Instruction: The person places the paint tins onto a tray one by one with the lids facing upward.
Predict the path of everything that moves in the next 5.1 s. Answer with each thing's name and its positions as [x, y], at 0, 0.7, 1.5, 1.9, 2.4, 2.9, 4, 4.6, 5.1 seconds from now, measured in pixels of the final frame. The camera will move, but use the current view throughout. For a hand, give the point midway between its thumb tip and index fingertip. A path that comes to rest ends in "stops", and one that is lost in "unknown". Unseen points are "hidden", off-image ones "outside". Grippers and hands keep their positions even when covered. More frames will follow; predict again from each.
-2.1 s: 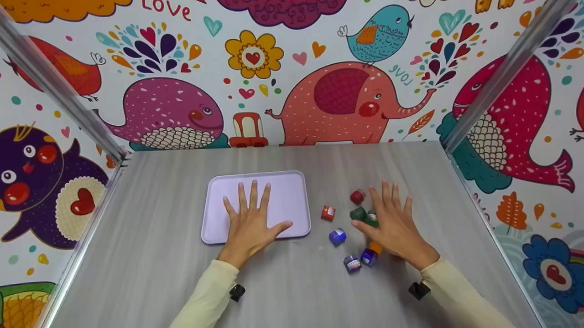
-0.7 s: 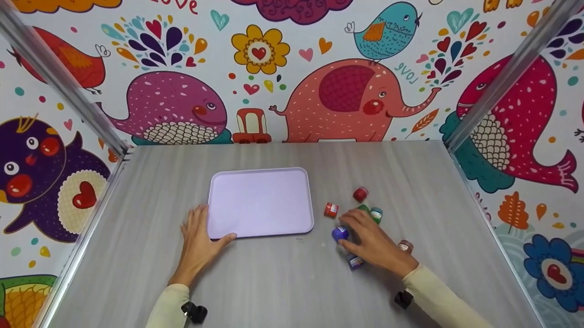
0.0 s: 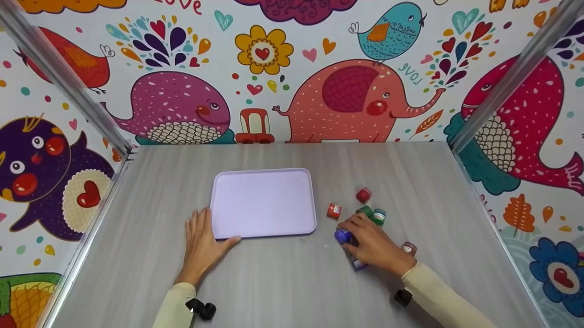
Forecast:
blue paint tin: [343, 236] [342, 235] [329, 219] [317, 216] [300, 218] [288, 219] [258, 224] stops
right hand: [340, 240] [338, 241] [324, 227] [312, 225] [297, 226] [284, 228] [254, 231] [260, 231] [286, 220]

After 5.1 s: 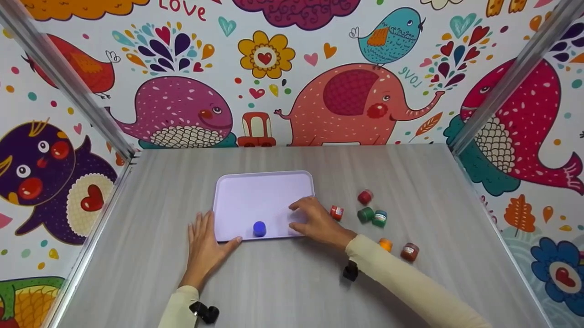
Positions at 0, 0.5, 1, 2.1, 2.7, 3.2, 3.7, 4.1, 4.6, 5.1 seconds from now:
orange-red paint tin: [337, 212] [336, 212] [336, 212] [336, 212] [333, 209] [322, 209] [310, 208] [297, 209] [283, 212] [274, 214]
right hand: [289, 222] [317, 214] [328, 216] [332, 219] [329, 217] [318, 216] [305, 215] [292, 217] [280, 220] [271, 221]

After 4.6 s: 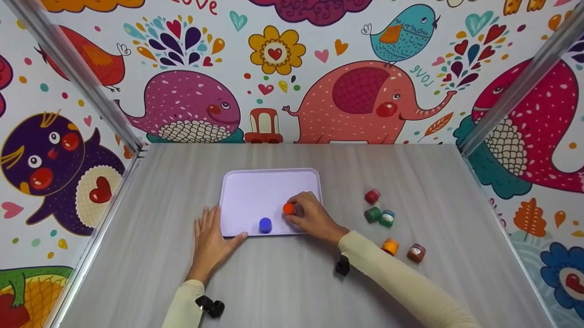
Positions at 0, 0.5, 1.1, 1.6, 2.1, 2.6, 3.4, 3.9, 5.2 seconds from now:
orange-red paint tin: [289, 210] [280, 211] [275, 211] stops
right hand: [286, 217] [277, 218] [272, 218] [274, 217] [290, 209] [319, 199] [361, 192] [373, 194] [362, 202]

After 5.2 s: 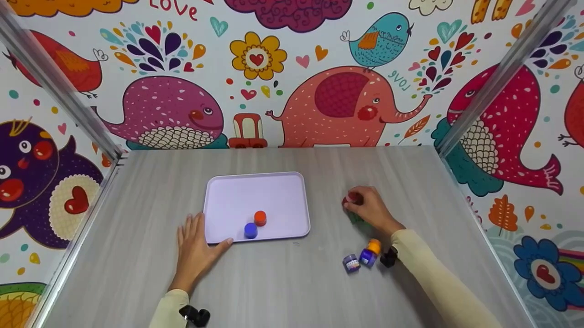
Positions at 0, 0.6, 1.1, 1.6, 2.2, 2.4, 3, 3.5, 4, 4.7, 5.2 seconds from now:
dark red paint tin: [349, 200] [333, 200] [314, 207] [296, 214] [283, 222] [280, 224] [278, 226] stops
right hand: [346, 204] [327, 207] [307, 217] [291, 223] [277, 230] [274, 232] [274, 233] [289, 227] [311, 220] [340, 216] [350, 219]

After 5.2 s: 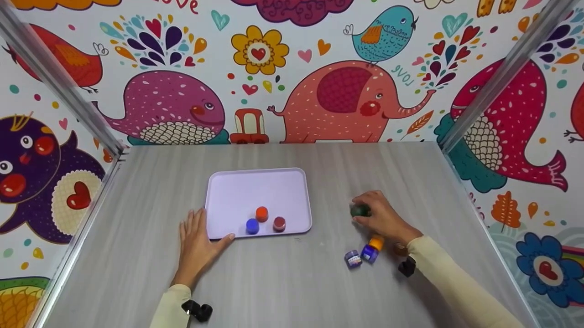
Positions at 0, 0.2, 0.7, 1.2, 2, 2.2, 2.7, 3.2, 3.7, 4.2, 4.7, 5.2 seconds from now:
dark green paint tin: [358, 210] [358, 212] [359, 210] [352, 208] [328, 205] [323, 204] [307, 202] [294, 200] [280, 201] [272, 201] stops
right hand: [352, 215] [353, 218] [356, 216] [350, 215] [326, 213] [320, 211] [303, 209] [290, 208] [277, 209] [268, 210] [270, 209] [288, 202]

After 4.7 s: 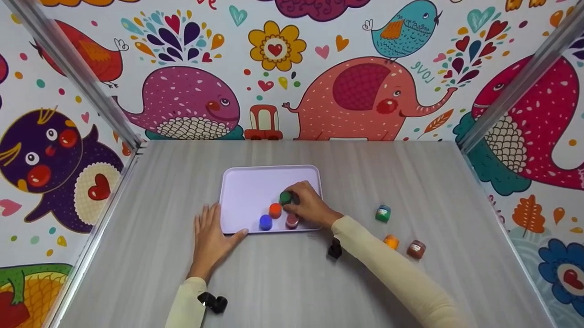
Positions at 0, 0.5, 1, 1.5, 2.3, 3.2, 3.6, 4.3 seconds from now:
light green paint tin: [383, 213] [383, 213] [383, 213] [383, 213] [383, 213] [382, 215] [383, 215] [372, 210]
right hand: [283, 206] [301, 199] [325, 199] [346, 201] [377, 209] [379, 218] [377, 220] [365, 216]

